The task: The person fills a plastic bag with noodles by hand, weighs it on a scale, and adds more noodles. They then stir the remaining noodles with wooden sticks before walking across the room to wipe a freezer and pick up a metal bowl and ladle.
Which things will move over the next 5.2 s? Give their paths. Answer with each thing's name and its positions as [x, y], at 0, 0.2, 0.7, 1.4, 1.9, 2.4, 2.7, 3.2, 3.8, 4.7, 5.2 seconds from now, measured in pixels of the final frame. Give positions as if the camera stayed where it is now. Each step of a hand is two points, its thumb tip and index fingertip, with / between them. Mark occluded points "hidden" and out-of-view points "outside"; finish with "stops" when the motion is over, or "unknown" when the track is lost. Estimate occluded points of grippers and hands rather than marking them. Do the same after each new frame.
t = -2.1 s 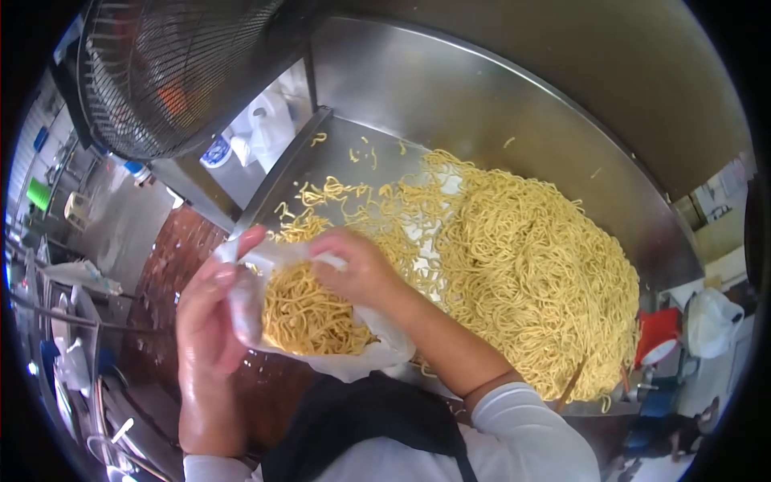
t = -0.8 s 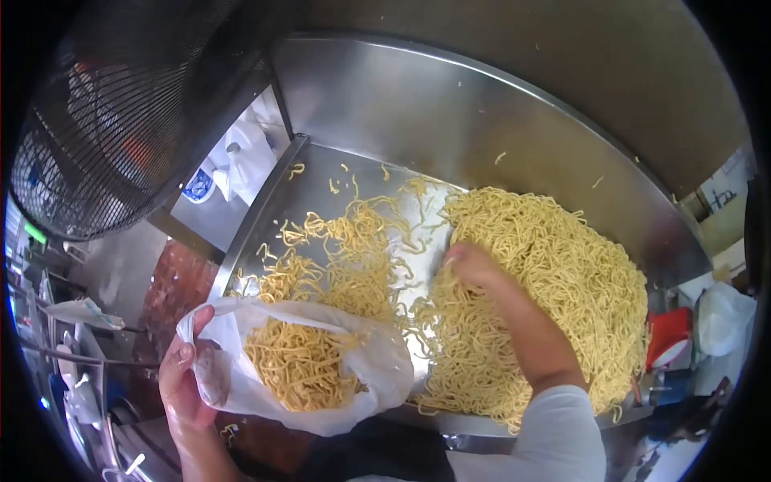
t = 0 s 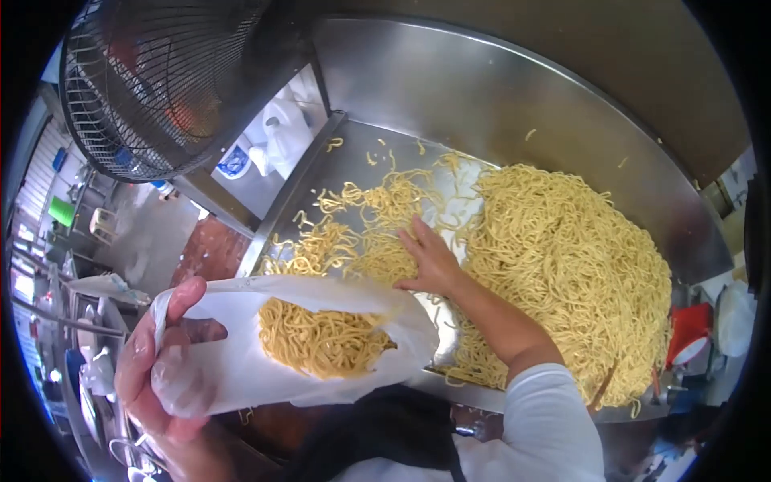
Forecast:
white plastic bag of noodles: [307, 341] [286, 336] [290, 318] [297, 331] [317, 338] [324, 318] [321, 319] [303, 323] [312, 337] [292, 331] [279, 330]
handful of loose noodles: [388, 247] [354, 250] [357, 211] [310, 189] [410, 150] [554, 153] [576, 162] [514, 206] hidden hidden hidden
left hand: [131, 336]/[179, 284] [110, 359]/[163, 287] [136, 310]/[186, 259] [220, 275]/[241, 236] [289, 270]/[288, 299] [274, 330]/[254, 332] [279, 293]/[265, 307] [239, 202]/[249, 241] [276, 230]/[286, 263] [264, 454]/[299, 415] [282, 471]/[313, 426]
right hand: [400, 284]/[398, 230] [357, 285]/[345, 233] [358, 224]/[353, 213] [294, 203]/[292, 171] [386, 171]/[386, 135] [535, 157]/[539, 145] [559, 163]/[566, 151] [481, 215]/[488, 186] [284, 270]/[284, 246] [453, 196]/[468, 152] [278, 288]/[260, 284]

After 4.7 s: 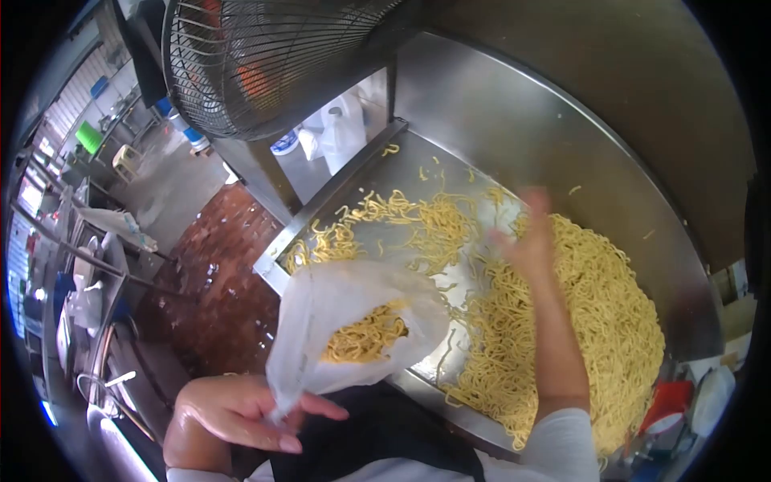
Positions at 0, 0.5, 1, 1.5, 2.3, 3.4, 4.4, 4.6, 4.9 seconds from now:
white plastic bag of noodles: [352, 328] [332, 323] [365, 293] [368, 308] [331, 312] [341, 291] [324, 292] [348, 293] [338, 300]
left hand: [296, 443]/[337, 409] [312, 461]/[350, 421] [324, 348]/[349, 303] [262, 286]/[296, 262] [187, 216]/[249, 201] [174, 249]/[216, 235] [165, 248]/[211, 233] [194, 263]/[245, 247] [185, 249]/[241, 233]
right hand: [501, 233]/[525, 197] [305, 275]/[289, 267] [421, 234]/[431, 212] [439, 231]/[443, 219] [412, 259]/[410, 247] [424, 179]/[431, 169] [421, 260]/[429, 228] [394, 257]/[391, 247] [452, 230]/[453, 226]

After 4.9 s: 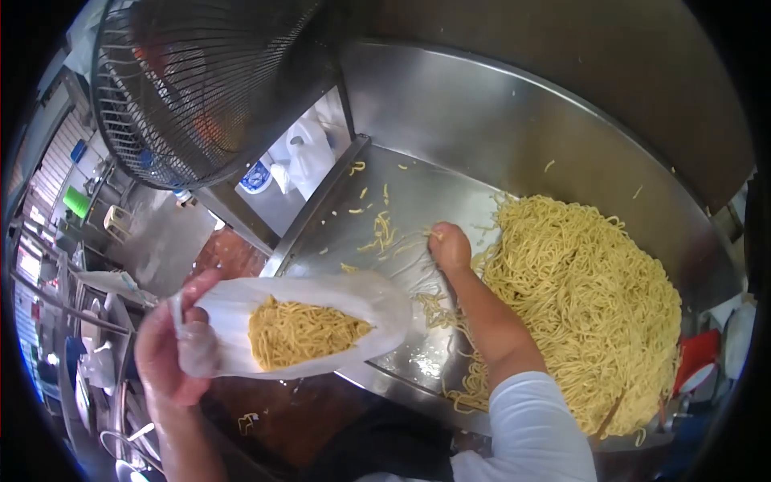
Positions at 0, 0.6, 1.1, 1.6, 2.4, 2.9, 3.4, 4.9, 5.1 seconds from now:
white plastic bag of noodles: [301, 325] [286, 333] [298, 324] [300, 303] [306, 296] [261, 351] [277, 369] [330, 372] [326, 385]
left hand: [151, 295]/[202, 275] [148, 287]/[191, 266] [148, 289]/[181, 266] [147, 292]/[182, 272] [142, 292]/[175, 275] [53, 283]/[96, 221] unknown
right hand: [429, 235]/[430, 231] [342, 279]/[341, 272] [404, 270]/[434, 238] [397, 253]/[426, 217] [336, 201]/[337, 197] [354, 290]/[350, 283] [321, 314]/[323, 291] [450, 320]/[458, 308] [437, 321]/[450, 315]

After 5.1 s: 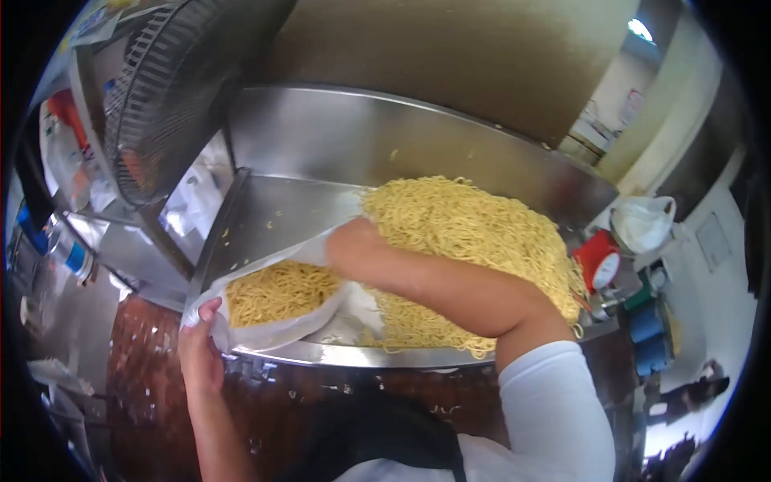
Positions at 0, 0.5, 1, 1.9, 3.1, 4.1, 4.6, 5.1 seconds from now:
white plastic bag of noodles: [277, 298] [271, 299] [345, 278] [579, 219] [571, 230] stops
pair of long wooden sticks: [529, 320] [529, 320] [529, 320] [529, 320] [577, 323] [517, 280] [580, 246] [438, 239]
large pile of yellow noodles: [470, 259] [470, 259] [470, 259] [470, 259] [470, 259] [422, 270] [432, 264] [424, 262]
left hand: [208, 309]/[219, 298] [243, 318]/[244, 320] [358, 169]/[361, 172] [637, 201]/[630, 204] [551, 345]/[539, 335] [270, 270]/[259, 256] [423, 228]/[409, 218] [356, 152]/[359, 147]
right hand: [336, 261]/[344, 257] [396, 341]/[398, 325] [544, 319]/[537, 310] [596, 251]/[599, 240] [580, 329]/[571, 326] [551, 293]/[526, 277] [634, 281]/[613, 260] [468, 251]/[455, 242]

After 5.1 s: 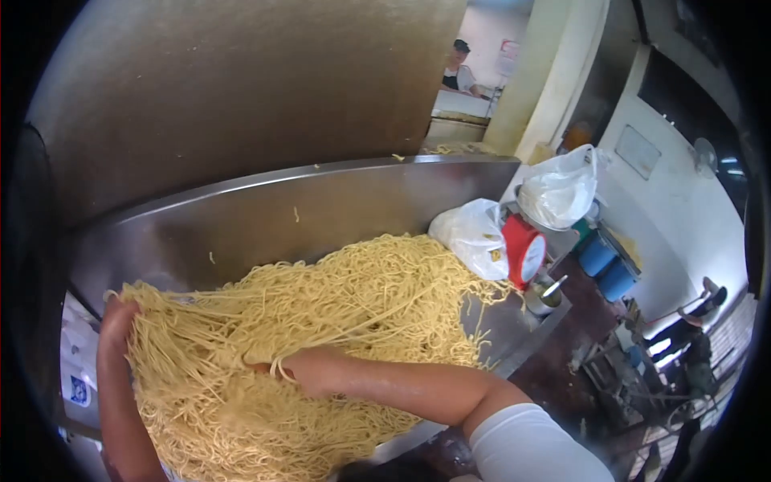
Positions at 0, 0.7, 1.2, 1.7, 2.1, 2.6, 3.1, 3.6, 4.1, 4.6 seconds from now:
pair of long wooden sticks: [275, 370] [312, 392] [344, 405] [373, 409] [373, 409] [373, 409] [373, 409] [368, 408] [341, 395] [405, 392]
large pile of yellow noodles: [307, 349] [315, 342] [304, 340] [302, 341] [301, 334] [305, 347] [306, 345] [296, 351] [303, 348] [295, 361]
left hand: [145, 307]/[151, 293] [232, 343]/[219, 319] [166, 323]/[173, 315] [173, 327]/[172, 324] [262, 386]/[249, 364] [162, 305]/[177, 297] [189, 329]/[178, 293] [235, 386]/[201, 357] [240, 364]/[234, 361] [215, 364]/[210, 365]
right hand: [313, 377]/[295, 366] [367, 403]/[331, 385] [378, 421]/[361, 404] [400, 382]/[401, 353] [545, 266]/[532, 236] [389, 414]/[381, 386] [495, 240]/[506, 209] [402, 435]/[407, 418] [369, 417]/[356, 397] [508, 409]/[486, 388]

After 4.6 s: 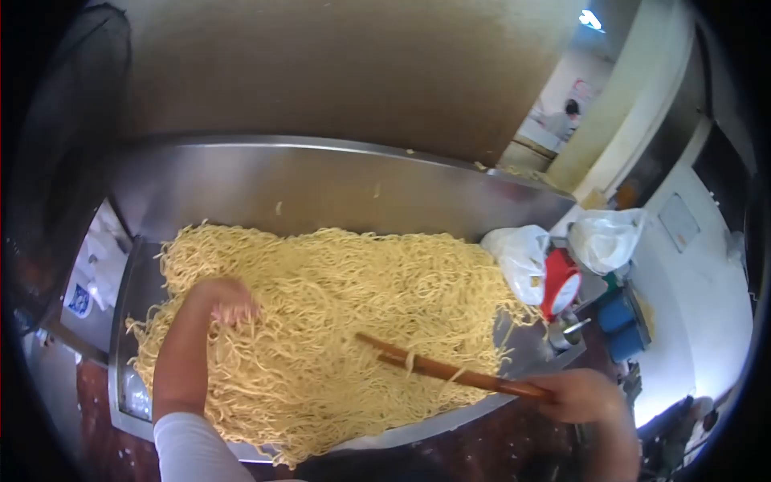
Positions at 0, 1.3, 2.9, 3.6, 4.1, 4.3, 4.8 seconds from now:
pair of long wooden sticks: [458, 375] [518, 344] [557, 319] [423, 351] [450, 353] stops
large pile of yellow noodles: [319, 331] [329, 330] [372, 330] [379, 323] [418, 323] stops
left hand: [258, 311]/[248, 312] [418, 338]/[407, 328] [425, 315]/[414, 305] [272, 346]/[241, 339] [384, 351]/[358, 332] [511, 343]/[498, 323] [587, 358]/[581, 346]
right hand: [543, 406]/[527, 385] [573, 383]/[561, 359] [618, 320]/[609, 316] [447, 362]/[439, 351] [582, 360]/[571, 347] [597, 365]/[586, 357] [598, 359]/[588, 355]

